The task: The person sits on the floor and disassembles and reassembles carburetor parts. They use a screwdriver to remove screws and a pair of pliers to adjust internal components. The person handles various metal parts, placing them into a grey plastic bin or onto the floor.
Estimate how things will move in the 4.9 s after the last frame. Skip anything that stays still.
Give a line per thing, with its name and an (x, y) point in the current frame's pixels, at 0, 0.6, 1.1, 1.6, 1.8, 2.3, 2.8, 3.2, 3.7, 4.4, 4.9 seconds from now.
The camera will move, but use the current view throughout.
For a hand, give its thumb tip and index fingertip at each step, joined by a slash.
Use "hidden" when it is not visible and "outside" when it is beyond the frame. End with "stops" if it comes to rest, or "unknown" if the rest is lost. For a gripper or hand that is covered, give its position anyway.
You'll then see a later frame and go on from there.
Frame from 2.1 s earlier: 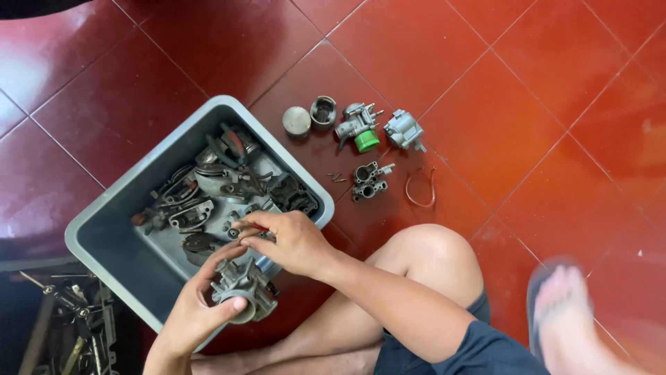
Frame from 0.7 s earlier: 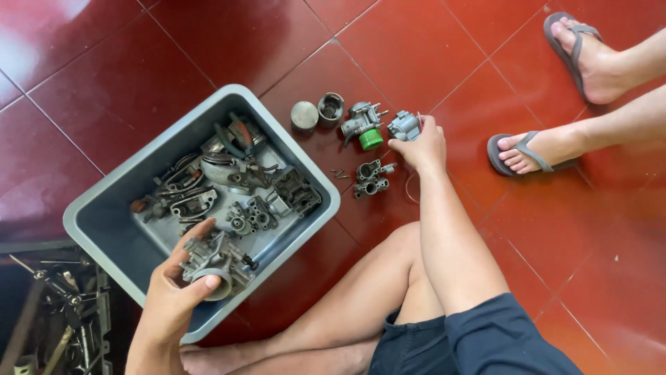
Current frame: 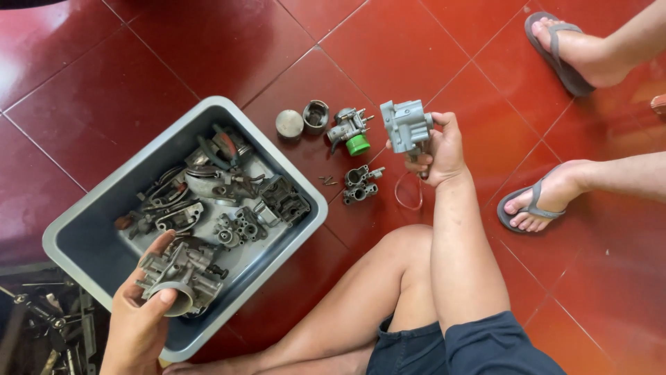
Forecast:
silver carburetor body with black knob: (183, 277) (188, 279) (191, 276) (194, 273) (194, 275) (189, 278) (185, 275) (173, 263) (172, 255) (169, 267) (177, 268)
small red-shafted screwdriver: (424, 167) (426, 132) (415, 138) (432, 126) (424, 118) (412, 120) (378, 162) hidden hidden hidden hidden
light blue-grey carburetor: (406, 126) (386, 141) (381, 166) (398, 135) (401, 125) (393, 129) (386, 133) stops
dark grey bare carburetor body: (361, 183) (361, 183) (361, 183) (361, 183) (361, 183) (361, 183) (355, 183) (366, 147) (421, 146) (338, 62) (283, 74)
left hand: (175, 292)/(168, 238) (180, 291)/(175, 241) (184, 287)/(178, 240) (185, 286)/(181, 239) (187, 288)/(181, 240) (182, 291)/(174, 240) (180, 286)/(170, 231) (169, 277)/(159, 226) (164, 266)/(155, 219) (165, 277)/(158, 230) (179, 279)/(175, 230)
right hand: (438, 114)/(399, 124) (406, 152)/(395, 128) (408, 152)/(394, 150) (415, 141)/(405, 128) (398, 139)/(417, 120) (387, 146)/(417, 114) (364, 201)/(359, 167) (366, 176)/(375, 124) (457, 130)/(377, 142) (332, 72)/(348, 51) (287, 93)/(285, 45)

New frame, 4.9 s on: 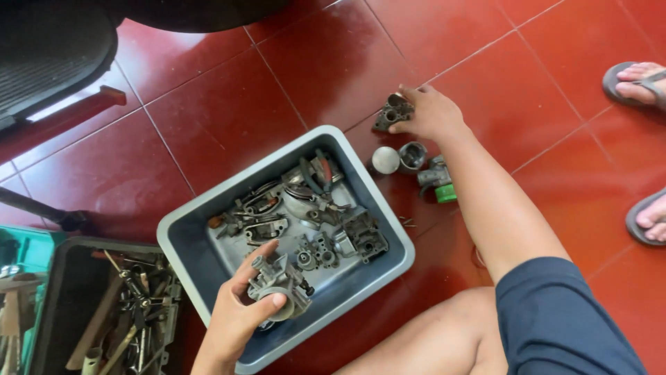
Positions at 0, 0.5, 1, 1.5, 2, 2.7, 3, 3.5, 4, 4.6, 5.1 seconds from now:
silver carburetor body with black knob: (279, 288) (304, 287) (327, 296) (329, 317) (288, 311) (252, 312) (269, 322) (365, 305) (422, 270) (318, 297) (290, 297)
small red-shafted screwdriver: hidden (381, 265) (364, 273) (360, 263) (364, 257) (372, 288) (356, 292) (440, 275) (488, 230) (437, 257) (361, 298)
left hand: (283, 300)/(279, 248) (305, 297)/(300, 248) (324, 320)/(317, 262) (318, 333)/(324, 285) (251, 301)/(288, 282) (201, 304)/(262, 275) (220, 312)/(268, 273) (347, 297)/(346, 266) (414, 266)/(395, 248) (334, 327)/(287, 288) (260, 296)/(265, 262)
right hand: (394, 132)/(402, 87) (369, 276)/(363, 262) (349, 282)/(338, 263) (335, 274)/(328, 263) (336, 261)/(334, 256) (342, 300)/(336, 290) (330, 311)/(324, 300) (440, 295)/(429, 284) (480, 241)/(477, 235) (341, 294)/(330, 256) (366, 269)/(328, 248)

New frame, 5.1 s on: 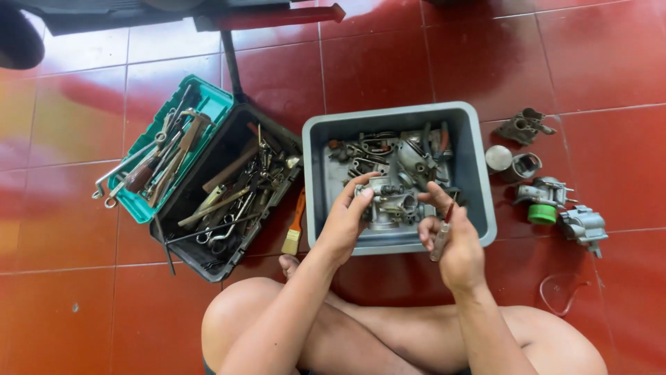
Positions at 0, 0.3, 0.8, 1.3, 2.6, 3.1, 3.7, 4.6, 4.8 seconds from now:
silver carburetor body with black knob: (388, 203) (371, 191) (350, 190) (344, 195) (358, 201) (360, 198) (358, 190) (355, 183) (361, 187)
small red-shafted screwdriver: (444, 228) (421, 231) (418, 226) (405, 240) (398, 236) (405, 228) (400, 217) (402, 203) (399, 204)
left hand: (370, 189)/(380, 172) (343, 187)/(364, 170) (335, 195)/(357, 159) (345, 206)/(343, 157) (375, 221)/(362, 170) (381, 216)/(364, 164) (378, 207)/(356, 160) (375, 183)/(353, 160) (374, 185)/(359, 177)
right hand: (462, 204)/(434, 182) (424, 213)/(414, 193) (425, 245)/(409, 219) (403, 251)/(393, 234) (407, 240)/(400, 246) (411, 234)/(404, 229) (409, 222)/(405, 212) (409, 204)/(410, 194) (408, 205)/(411, 194)

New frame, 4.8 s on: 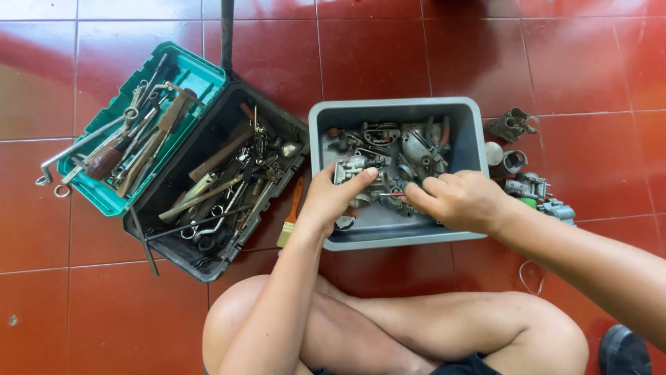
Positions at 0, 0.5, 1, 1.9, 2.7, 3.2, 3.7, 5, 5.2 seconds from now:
silver carburetor body with black knob: (357, 176) (370, 176) (364, 168) (373, 178) (374, 185) (371, 182) (370, 180) stops
small red-shafted screwdriver: (400, 195) (413, 206) (407, 197) (420, 208) (416, 212) (412, 205) (415, 201) (409, 203) (406, 204)
left hand: (375, 174)/(352, 166) (392, 188)/(371, 149) (388, 175)/(362, 137) (401, 200)/(374, 140) (402, 202)/(373, 151) (400, 196)/(364, 148) (401, 194)/(365, 150) (394, 187)/(364, 145) (387, 182)/(363, 148)
right hand: (410, 196)/(411, 185) (425, 202)/(427, 219) (417, 200)/(422, 210) (426, 204)/(442, 241) (426, 214)/(438, 239) (425, 209)/(433, 220) (431, 206)/(430, 206) (433, 209)/(425, 209) (434, 208)/(430, 209)

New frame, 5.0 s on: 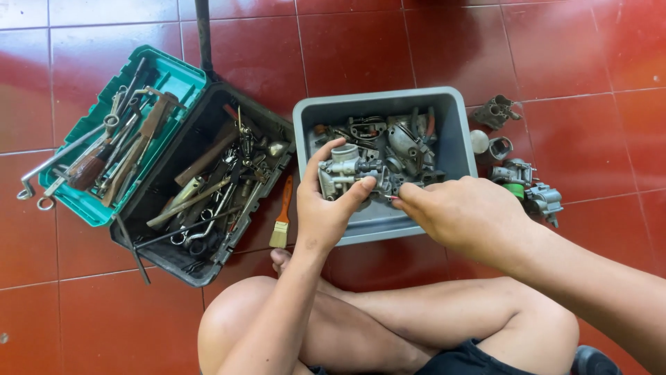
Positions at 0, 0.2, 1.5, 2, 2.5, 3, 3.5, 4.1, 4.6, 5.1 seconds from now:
silver carburetor body with black knob: (349, 173) (349, 176) (400, 199) (382, 207) (336, 218) (356, 205) (375, 205) (377, 192) (369, 198) (366, 198)
small red-shafted screwdriver: (394, 198) (391, 199) (435, 193) (418, 215) (421, 215) (407, 222) (406, 219) (421, 212) (418, 216) (400, 205)
left hand: (378, 182)/(346, 142) (372, 178)/(346, 145) (415, 241)/(373, 159) (358, 184)/(372, 167) (318, 183)/(375, 193) (325, 184)/(352, 169) (395, 242)/(353, 168) (384, 221)/(352, 160) (355, 187)/(349, 192) (393, 217)/(363, 185)
right hand: (418, 203)/(410, 203) (419, 202)/(415, 203) (429, 213)/(422, 179) (406, 238)/(403, 210) (416, 233)/(407, 206) (401, 242)/(393, 211) (397, 230)/(388, 201) (407, 223)/(407, 206) (399, 211)/(402, 203) (393, 211)/(387, 207)

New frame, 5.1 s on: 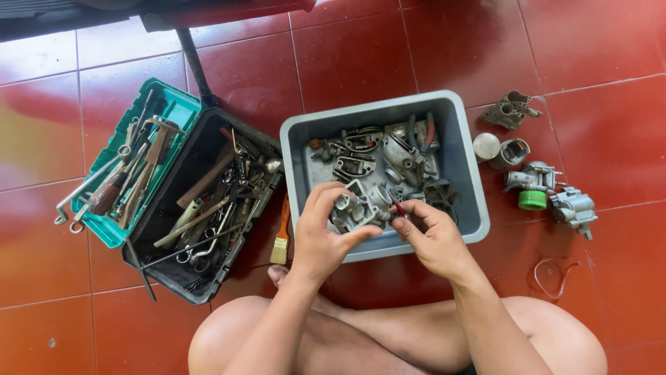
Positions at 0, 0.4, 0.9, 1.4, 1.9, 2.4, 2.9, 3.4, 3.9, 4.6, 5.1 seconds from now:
silver carburetor body with black knob: (359, 208) (355, 204) (349, 205) (349, 204) (347, 201) (349, 199) (352, 200) (361, 206) (359, 203) (358, 209) (361, 212)
small red-shafted screwdriver: (401, 211) (397, 215) (392, 217) (389, 214) (389, 209) (399, 210) (401, 216) (412, 225) (411, 227) (423, 233) (423, 227)
left hand: (383, 229)/(350, 197) (371, 216)/(343, 188) (363, 200)/(346, 192) (356, 192)/(341, 186) (357, 192)/(340, 187) (349, 186)/(342, 185) (351, 191)/(343, 186) (349, 194)/(349, 193) (347, 198)/(345, 192) (358, 212)/(346, 196) (369, 217)/(346, 199)
right hand: (392, 219)/(387, 213) (380, 229)/(383, 219) (377, 227)/(377, 221) (380, 217)/(370, 217) (367, 224)/(373, 214) (377, 218)/(380, 213) (382, 216)/(379, 211) (384, 222)/(387, 218) (382, 224)/(386, 215) (389, 228)/(395, 224) (394, 228)/(398, 225)

